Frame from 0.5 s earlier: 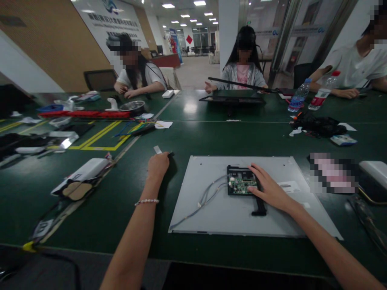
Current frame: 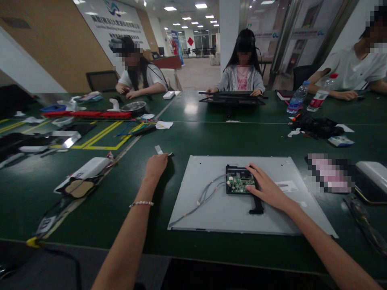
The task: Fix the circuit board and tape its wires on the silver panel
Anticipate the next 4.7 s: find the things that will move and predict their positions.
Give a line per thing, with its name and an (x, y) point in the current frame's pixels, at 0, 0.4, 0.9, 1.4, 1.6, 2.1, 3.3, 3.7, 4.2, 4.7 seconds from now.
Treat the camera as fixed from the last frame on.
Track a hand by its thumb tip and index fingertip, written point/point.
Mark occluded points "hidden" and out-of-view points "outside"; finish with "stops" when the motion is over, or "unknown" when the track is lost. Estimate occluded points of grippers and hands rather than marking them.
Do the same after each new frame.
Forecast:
green circuit board in black bracket: (241, 181) (242, 182) (242, 183) (243, 183) (246, 185) (250, 183) (243, 178) (243, 178) (243, 182) (243, 182)
long gray tape strip: (159, 150) (159, 151) (192, 163) (197, 166) stops
short gray tape strip: (170, 155) (169, 157) (199, 168) (228, 173) (257, 174) (262, 175) (260, 181) stops
left hand: (167, 157)/(169, 156) (164, 159)/(168, 157) (194, 173)/(198, 173) (224, 177)/(226, 176) (252, 178)/(252, 175) (252, 177)/(257, 171) (258, 193)/(259, 185) (259, 193)/(262, 182) (204, 155)/(204, 148) (194, 162)/(197, 158)
right hand: (248, 187)/(246, 167) (248, 188)/(246, 169) (249, 188)/(246, 169) (259, 176)/(255, 164) (263, 172)/(256, 172) (264, 175)/(264, 175) (262, 184)/(261, 182) (263, 184)/(261, 184) (266, 180)/(264, 182) (266, 178)/(264, 182)

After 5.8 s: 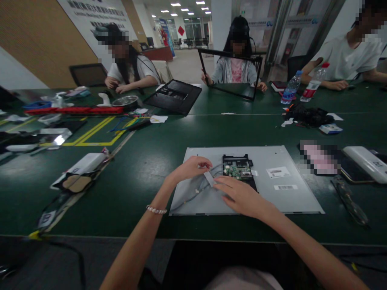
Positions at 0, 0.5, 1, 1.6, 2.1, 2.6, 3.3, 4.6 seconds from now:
silver metal panel: (241, 180) (241, 180) (241, 180) (241, 180) (241, 180) (241, 178) (236, 177) (212, 173)
green circuit board in black bracket: (238, 169) (238, 169) (238, 169) (238, 169) (238, 169) (238, 169) (235, 167) (211, 165)
long gray tape strip: (210, 179) (206, 179) (202, 174) (203, 175) (207, 173) (215, 164) (137, 150) (137, 150)
left hand: (208, 169)/(213, 169) (207, 180)/(210, 173) (208, 181)/(207, 172) (208, 183)/(207, 172) (207, 180)/(205, 168) (213, 178)/(213, 167) (303, 211)/(293, 185) (262, 200)/(257, 182)
right hand: (225, 197)/(212, 188) (212, 202)/(206, 191) (211, 202)/(207, 192) (215, 203)/(210, 196) (268, 161)/(263, 157) (299, 176)/(296, 168) unknown

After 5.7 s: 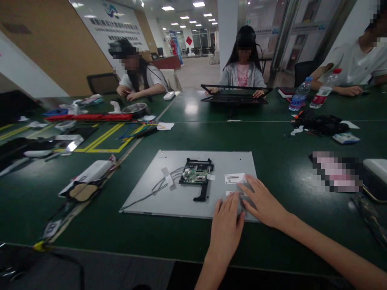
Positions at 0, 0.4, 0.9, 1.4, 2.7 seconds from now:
silver metal panel: (198, 184) (186, 182) (174, 180) (169, 177) (167, 177)
green circuit board in black bracket: (196, 174) (184, 171) (172, 169) (168, 166) (162, 163)
left hand: (239, 213)/(241, 195) (223, 208)/(226, 193) (207, 203)/(210, 188) (179, 180)/(169, 166) (170, 167)/(166, 165)
right hand: (246, 202)/(239, 186) (229, 200)/(223, 184) (213, 196)/(209, 181) (203, 194)/(202, 179) (200, 192)/(200, 178)

